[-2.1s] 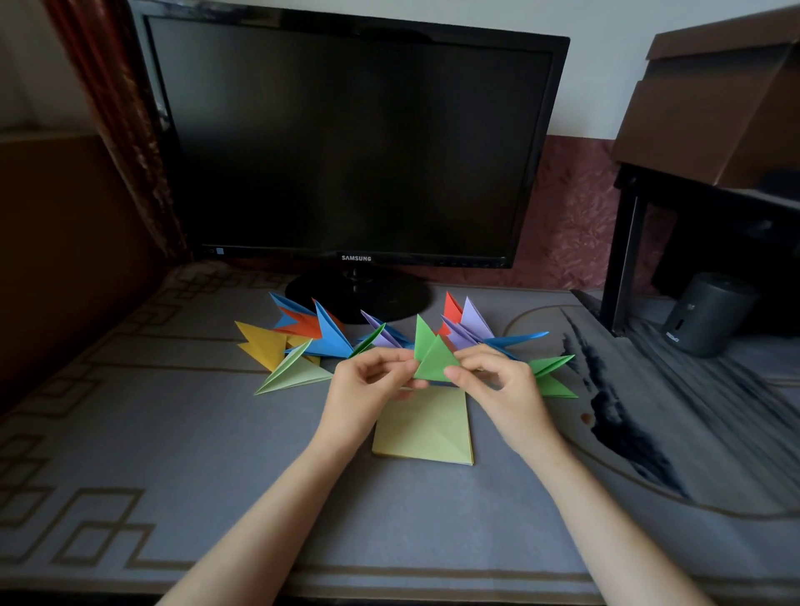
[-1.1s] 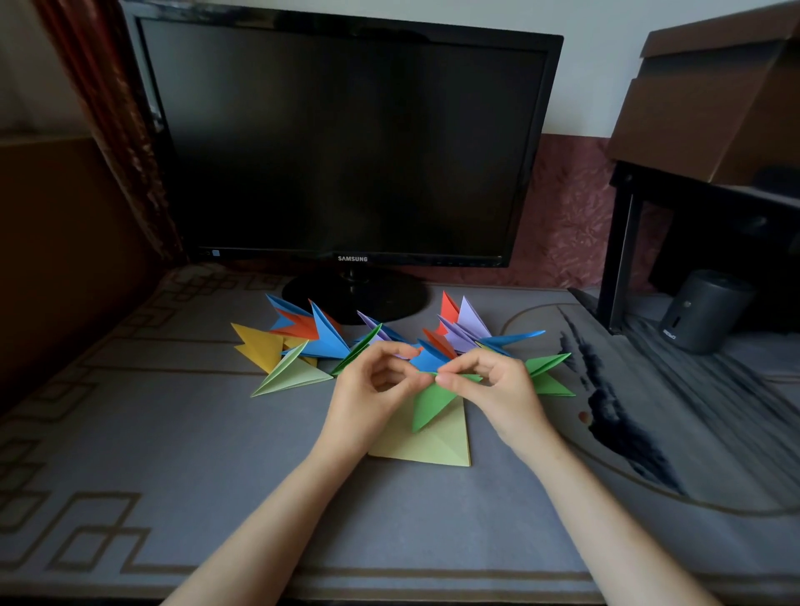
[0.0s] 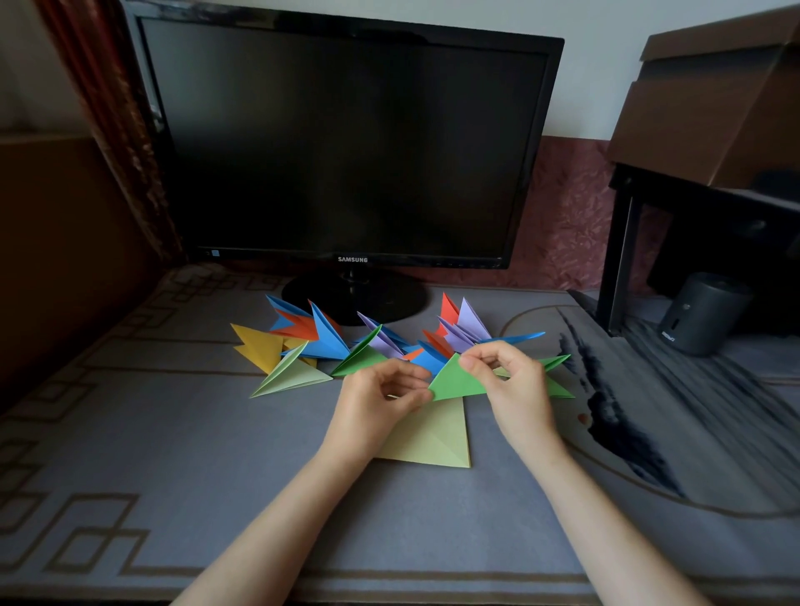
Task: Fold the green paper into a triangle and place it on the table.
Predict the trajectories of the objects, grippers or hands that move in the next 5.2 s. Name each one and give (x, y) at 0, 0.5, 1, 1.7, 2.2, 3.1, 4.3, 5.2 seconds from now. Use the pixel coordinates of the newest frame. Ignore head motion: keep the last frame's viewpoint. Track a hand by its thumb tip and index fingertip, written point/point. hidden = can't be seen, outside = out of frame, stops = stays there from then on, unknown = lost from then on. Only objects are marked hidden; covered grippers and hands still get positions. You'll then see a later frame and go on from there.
green origami paper: (458, 380) (493, 375) (495, 390) (502, 350) stops
pale yellow origami paper: (422, 430) (422, 430) (422, 430) (422, 421) (420, 376) (432, 356) (437, 364) (422, 354)
left hand: (430, 394)/(430, 379) (414, 387)/(420, 374) (428, 409)/(418, 374) (414, 392)/(413, 384) (410, 362)/(399, 348) (394, 346)/(418, 359) (400, 363)/(410, 334) (415, 366)/(384, 324)
right hand: (462, 359)/(462, 361) (507, 353)/(505, 355) (514, 372)/(520, 374) (447, 366)/(446, 356) (458, 366)/(461, 369) (437, 379)/(443, 387) (444, 389)/(447, 375) (434, 389)/(432, 361)

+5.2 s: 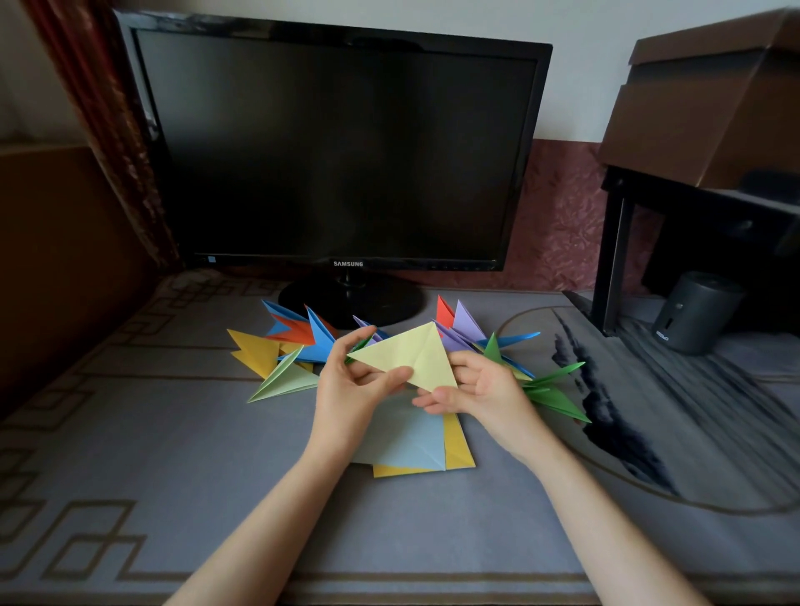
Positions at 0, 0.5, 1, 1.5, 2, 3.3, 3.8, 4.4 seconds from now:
pale yellow origami paper: (415, 357) (406, 359) (415, 359) (424, 359) (432, 365) (415, 391) (436, 371) (475, 371)
left hand: (410, 369)/(379, 328) (398, 364)/(371, 337) (408, 371)/(412, 370) (424, 381)/(425, 375) (411, 370)/(421, 379) (409, 366)/(412, 369) (422, 386)/(427, 372) (436, 416)/(418, 390)
right hand: (429, 392)/(427, 364) (471, 365)/(448, 329) (436, 390)/(428, 380) (429, 392)/(432, 375) (421, 405)/(426, 394) (437, 379)/(440, 383) (446, 371)/(449, 369) (496, 360)/(498, 365)

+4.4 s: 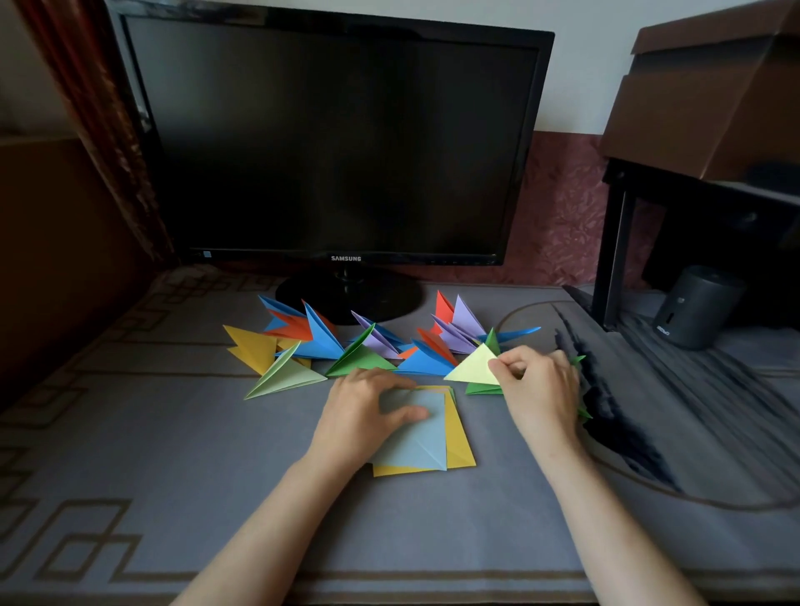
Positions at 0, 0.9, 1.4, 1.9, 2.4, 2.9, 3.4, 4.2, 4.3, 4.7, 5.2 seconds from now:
green origami paper: (485, 386) (485, 386) (485, 386) (503, 383) (498, 360) (430, 368) (435, 380) (496, 380) (493, 389) (500, 379) (517, 345)
pale yellow origami paper: (476, 367) (481, 376) (503, 406) (508, 421) stops
left hand: (435, 412)/(417, 386) (409, 397)/(411, 371) (414, 386)/(416, 376) (418, 390)/(419, 381) (417, 388)/(413, 364) (416, 369)/(422, 363) (423, 375)/(421, 362) (423, 402)/(413, 375) (434, 416)/(413, 379) (422, 409)/(409, 381) (417, 392)/(408, 364)
right hand: (496, 356)/(498, 361) (491, 358)/(501, 351) (509, 386)/(507, 381) (536, 382)/(542, 378) (508, 368)/(504, 363) (424, 373)/(433, 352) (441, 353)/(445, 346) (506, 362)/(512, 356) (502, 373)/(509, 369) (517, 384)/(526, 383) (483, 322)/(482, 329)

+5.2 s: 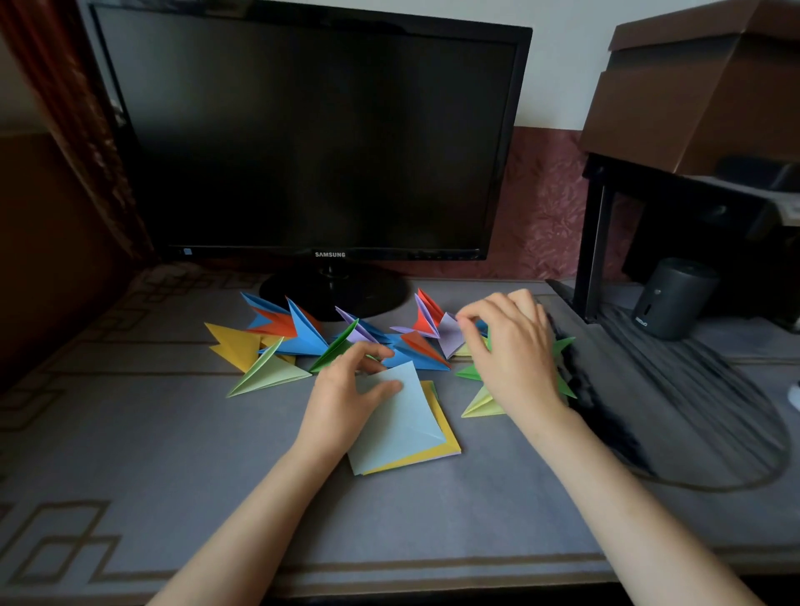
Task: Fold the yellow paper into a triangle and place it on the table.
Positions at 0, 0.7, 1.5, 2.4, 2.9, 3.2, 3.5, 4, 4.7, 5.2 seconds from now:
light blue origami paper: (396, 420) (398, 362) (398, 357) (403, 356) (404, 357) (403, 359) (399, 358) (399, 343) stops
left hand: (401, 386)/(392, 358) (395, 356)/(372, 339) (383, 351)/(396, 360) (410, 379)/(403, 359) (408, 377)/(401, 361) (412, 381)/(402, 364) (412, 381)/(400, 367) (407, 366)/(397, 353) (404, 364)/(391, 345) (407, 374)/(403, 359)
right hand: (466, 316)/(464, 323) (432, 339)/(434, 339) (421, 380)/(416, 370) (422, 345)/(427, 338) (426, 348)/(427, 344) (424, 348)/(425, 344) (421, 348)/(424, 340) (406, 361)/(407, 372) (457, 328)/(439, 332) (414, 355)/(415, 374)

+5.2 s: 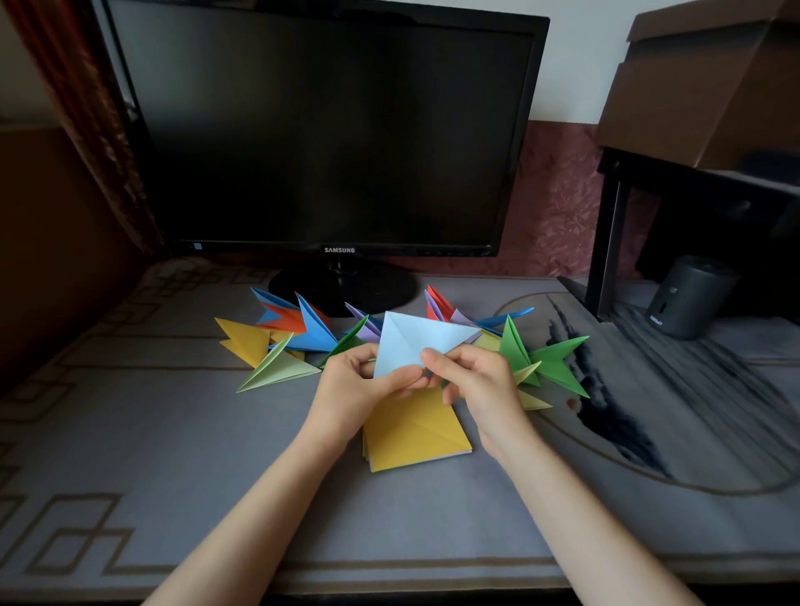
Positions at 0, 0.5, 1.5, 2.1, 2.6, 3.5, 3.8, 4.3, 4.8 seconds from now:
light blue origami paper: (415, 342) (431, 341) (431, 364) (427, 351) (405, 353) (410, 337) (410, 343) (427, 362) (397, 357)
left hand: (418, 371)/(414, 356) (429, 391)/(431, 338) (417, 383)/(424, 370) (412, 357)/(399, 350) (397, 357)/(394, 351) (398, 342)/(408, 345) (394, 347)/(401, 351) (409, 354)/(413, 359) (383, 340)/(386, 334)
right hand: (425, 352)/(427, 372) (444, 344)/(441, 361) (434, 345)/(436, 317) (436, 337)/(433, 333) (462, 357)/(419, 326) (422, 350)/(420, 355) (420, 337)/(428, 321) (421, 329)/(418, 330) (415, 334)/(412, 338)

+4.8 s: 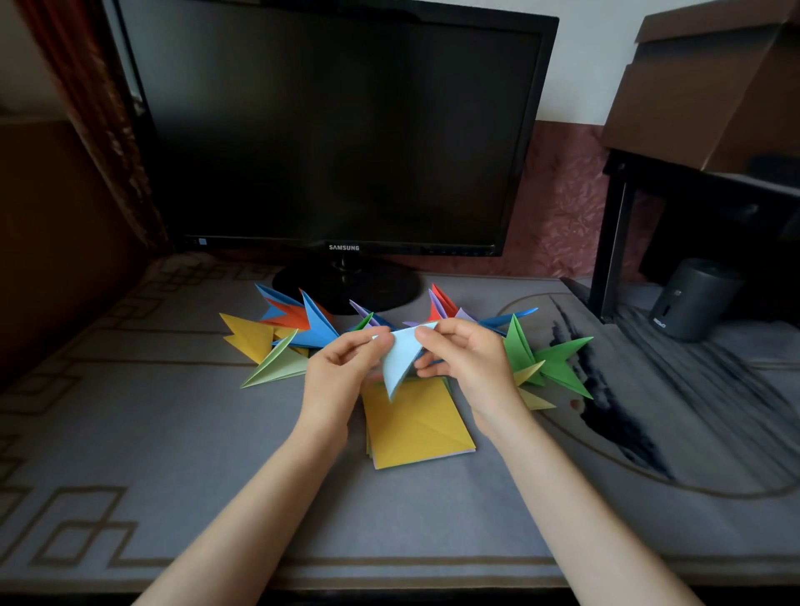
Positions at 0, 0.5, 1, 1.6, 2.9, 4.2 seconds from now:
light blue origami paper: (401, 355) (411, 377) (413, 370) (422, 375) (441, 365) (481, 370)
left hand: (388, 338)/(391, 332) (411, 356)/(411, 345) (405, 353)/(406, 350) (414, 360)/(415, 359) (415, 370)/(412, 338) (414, 382)/(407, 366)
right hand: (420, 332)/(416, 336) (412, 357)/(412, 349) (414, 349)/(414, 346) (416, 345)/(414, 345) (448, 339)/(445, 339) (494, 361)/(490, 348)

